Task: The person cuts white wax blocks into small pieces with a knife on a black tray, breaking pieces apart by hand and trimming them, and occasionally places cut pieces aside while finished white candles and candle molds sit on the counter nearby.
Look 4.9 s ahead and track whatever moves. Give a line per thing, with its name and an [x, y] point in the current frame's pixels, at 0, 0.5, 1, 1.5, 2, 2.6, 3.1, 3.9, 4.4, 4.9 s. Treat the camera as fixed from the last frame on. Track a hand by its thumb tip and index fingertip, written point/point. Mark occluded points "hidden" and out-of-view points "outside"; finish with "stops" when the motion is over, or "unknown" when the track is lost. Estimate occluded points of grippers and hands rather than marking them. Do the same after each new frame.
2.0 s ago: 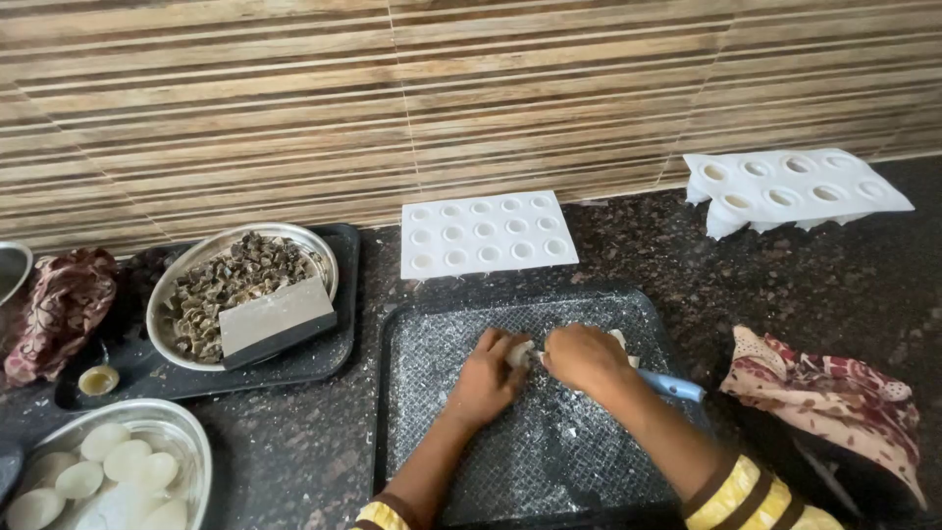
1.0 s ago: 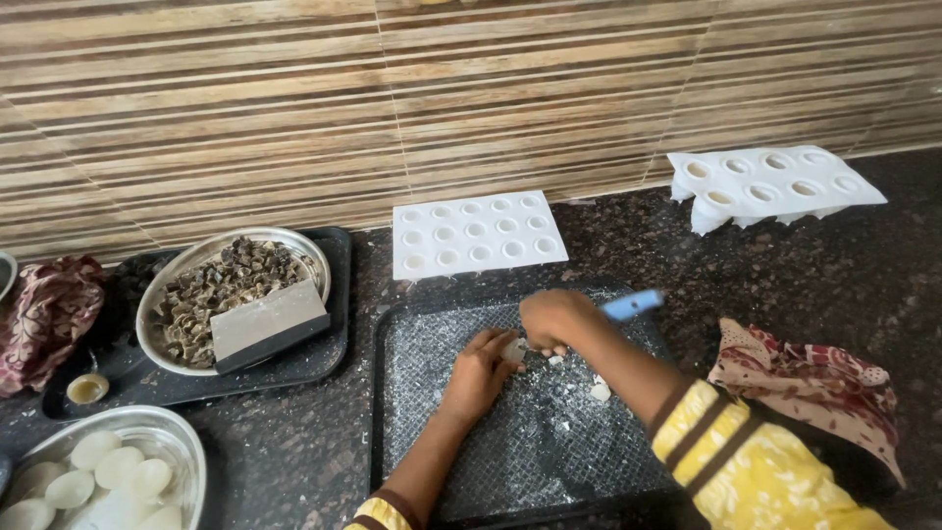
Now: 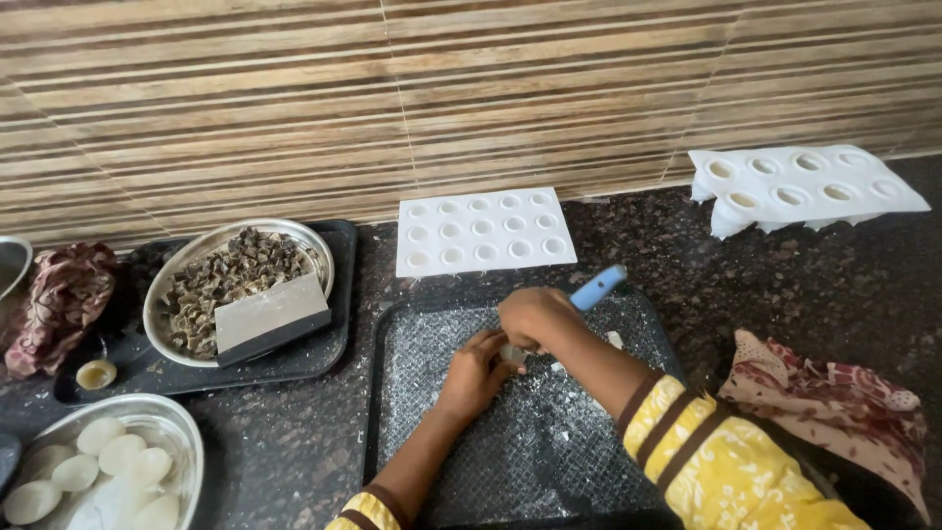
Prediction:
blue-handled knife: [571, 305] [616, 363] [576, 363] [581, 415] [561, 402] [570, 401] [588, 378] [608, 327] [581, 302] [583, 375]
right hand: [534, 342]/[539, 338] [548, 357]/[551, 366] [558, 343]/[560, 350] [546, 369]/[549, 376] [536, 371]/[545, 370] [530, 359]/[536, 361] [548, 350]/[551, 343] [551, 340]/[563, 352] [537, 335]/[547, 343] [520, 357]/[533, 355]

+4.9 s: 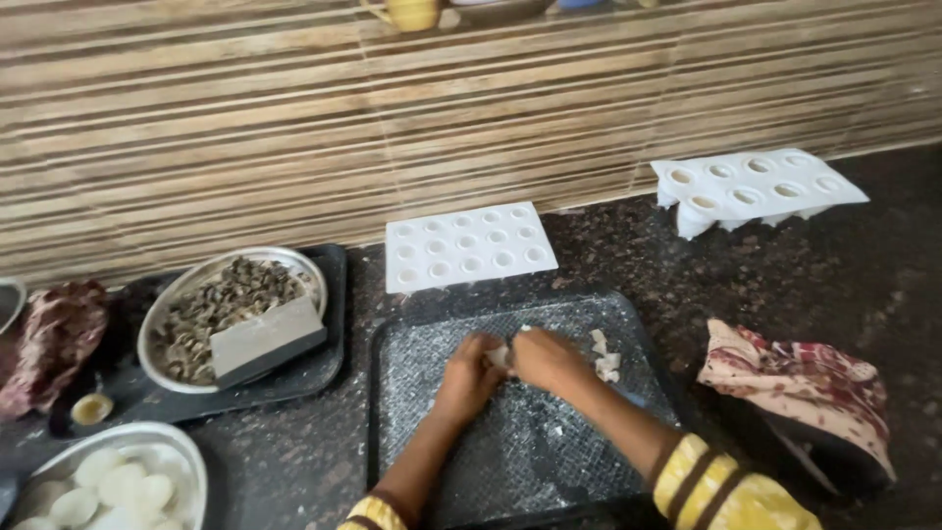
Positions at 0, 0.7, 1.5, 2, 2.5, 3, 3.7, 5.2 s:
blue-handled knife: [574, 377] [602, 384] [575, 299] [565, 303] [568, 372] [552, 374] [553, 371] [529, 376]
left hand: [505, 368]/[497, 344] [515, 373]/[507, 348] [508, 367]/[509, 340] [511, 368]/[506, 342] [506, 370]/[498, 349] [504, 358]/[501, 338] [489, 364]/[489, 339] [483, 364]/[488, 343]
right hand: [512, 365]/[525, 362] [551, 367]/[552, 374] [536, 335]/[547, 344] [528, 336]/[541, 342] [508, 353]/[517, 356] [541, 364]/[542, 366] [536, 362]/[544, 374] [517, 369]/[519, 351]

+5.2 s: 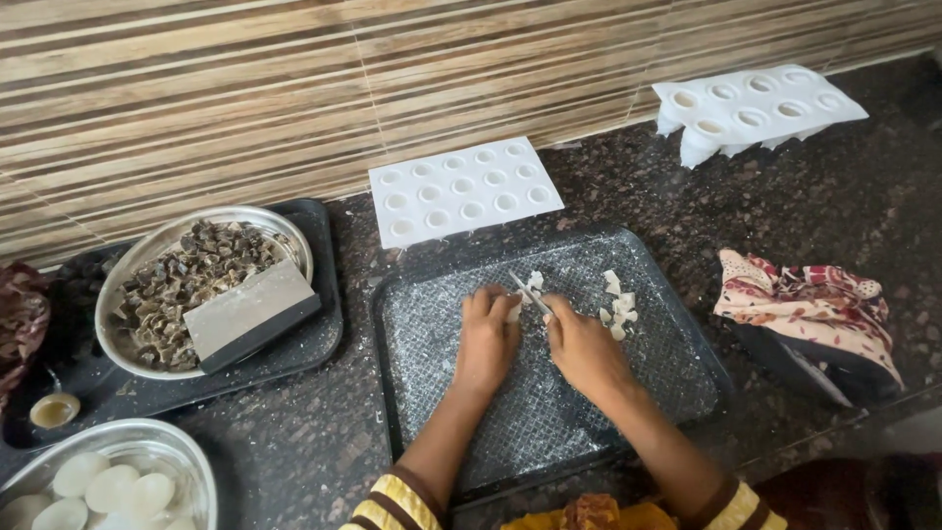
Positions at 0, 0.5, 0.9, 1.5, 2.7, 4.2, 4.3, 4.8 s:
blue-handled knife: [562, 328] [581, 348] [589, 353] [586, 343] [586, 348] [588, 349] [589, 350] [585, 342]
small white wax piece: [514, 309] [529, 319] [535, 321] [535, 317] stops
left hand: [512, 320]/[517, 298] [536, 326]/[528, 308] [539, 328]/[530, 312] stops
right hand: [550, 322]/[548, 302] [566, 341]/[558, 329] [565, 344]/[558, 329] [568, 338]/[556, 328] [560, 339]/[555, 317] [570, 340]/[561, 322] [570, 339]/[561, 320] [562, 327]/[551, 312]

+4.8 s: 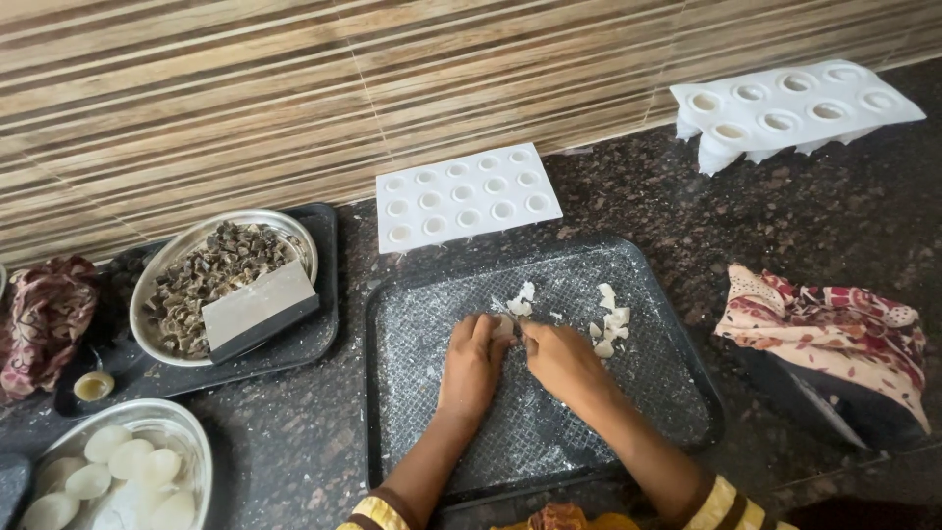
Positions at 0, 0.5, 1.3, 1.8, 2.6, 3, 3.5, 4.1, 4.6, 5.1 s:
blue-handled knife: [556, 358] [558, 347] [557, 359] [555, 346] [547, 348] [549, 340] [547, 333] [558, 355] [540, 347] [527, 355]
small white wax piece: [503, 327] [502, 323] [497, 319] [506, 323] [504, 320] [505, 321] [506, 320] [488, 313] stops
left hand: [509, 338]/[497, 322] [506, 333]/[496, 321] [497, 327]/[491, 302] [515, 337]/[502, 312] [507, 333]/[502, 315] [506, 332]/[502, 313] [504, 334]/[503, 317] [484, 320]/[480, 303] [483, 320]/[473, 297] [483, 322]/[469, 299]
right hand: [532, 341]/[527, 325] [539, 339]/[536, 327] [534, 350]/[531, 332] [533, 335]/[534, 334] [534, 344]/[532, 318] [532, 341]/[527, 312] [528, 330]/[518, 310] [524, 323]/[524, 326] [516, 336]/[520, 325] [512, 341]/[520, 339]

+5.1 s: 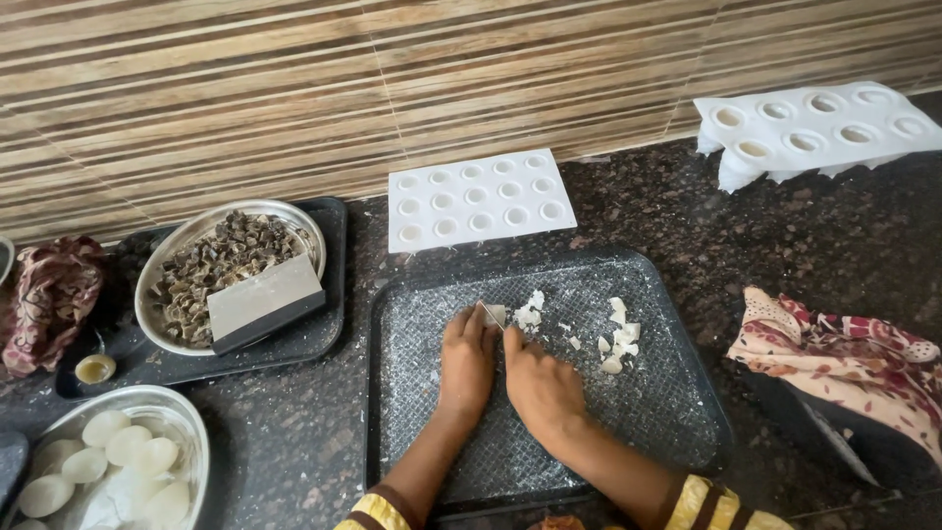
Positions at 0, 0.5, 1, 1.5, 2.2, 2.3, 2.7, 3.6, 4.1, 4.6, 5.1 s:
blue-handled knife: [533, 364] [526, 363] [525, 355] [534, 342] [545, 370] [538, 366] [527, 359] [546, 341] [556, 360] [575, 368] [600, 302]
left hand: [489, 327]/[477, 303] [489, 327]/[481, 303] [488, 330]/[482, 301] [497, 329]/[485, 301] [493, 326]/[483, 302] [492, 327]/[482, 303] [491, 329]/[484, 305] [498, 331]/[478, 311] [501, 338]/[498, 315] [500, 334]/[496, 317] [493, 336]/[504, 327]
right hand: [518, 349]/[526, 348] [514, 346]/[518, 348] [504, 332]/[511, 329] [515, 320]/[522, 320] [530, 360]/[534, 354] [524, 356]/[527, 357] [516, 342]/[519, 343] [524, 325]/[529, 327] [529, 348]/[534, 338] [553, 355]/[550, 352] [555, 313]/[556, 327]

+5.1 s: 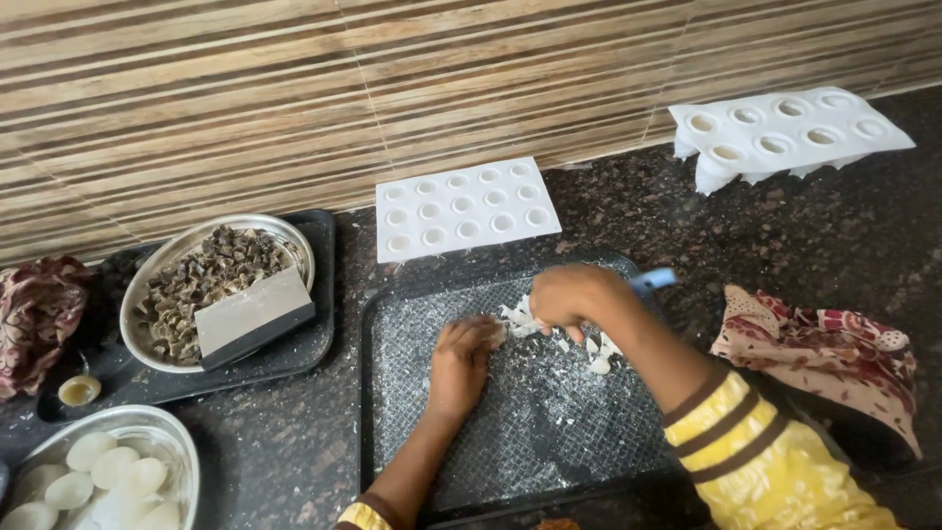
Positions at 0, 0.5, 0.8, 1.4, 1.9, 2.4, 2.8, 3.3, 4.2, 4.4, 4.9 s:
blue-handled knife: [590, 302] [585, 309] [585, 309] [574, 356] [550, 358] [547, 361] [548, 359] [563, 336] [555, 268] [544, 267] [565, 329]
left hand: [488, 340]/[498, 330] [486, 339]/[495, 327] [486, 340]/[494, 327] [479, 323]/[481, 311] [497, 331]/[482, 310] [495, 338]/[484, 315] [497, 336]/[486, 314] [498, 336]/[485, 311] [499, 338]/[492, 313] [499, 337]/[486, 311] [498, 336]/[484, 312]
right hand: [548, 315]/[549, 328] [553, 323]/[561, 337] [554, 326]/[561, 340] [531, 345]/[523, 329] [532, 348]/[528, 335] [529, 353]/[530, 335] [532, 350]/[530, 337] [537, 334]/[524, 327] [522, 297]/[533, 309] [520, 295]/[527, 306] [526, 332]/[534, 336]

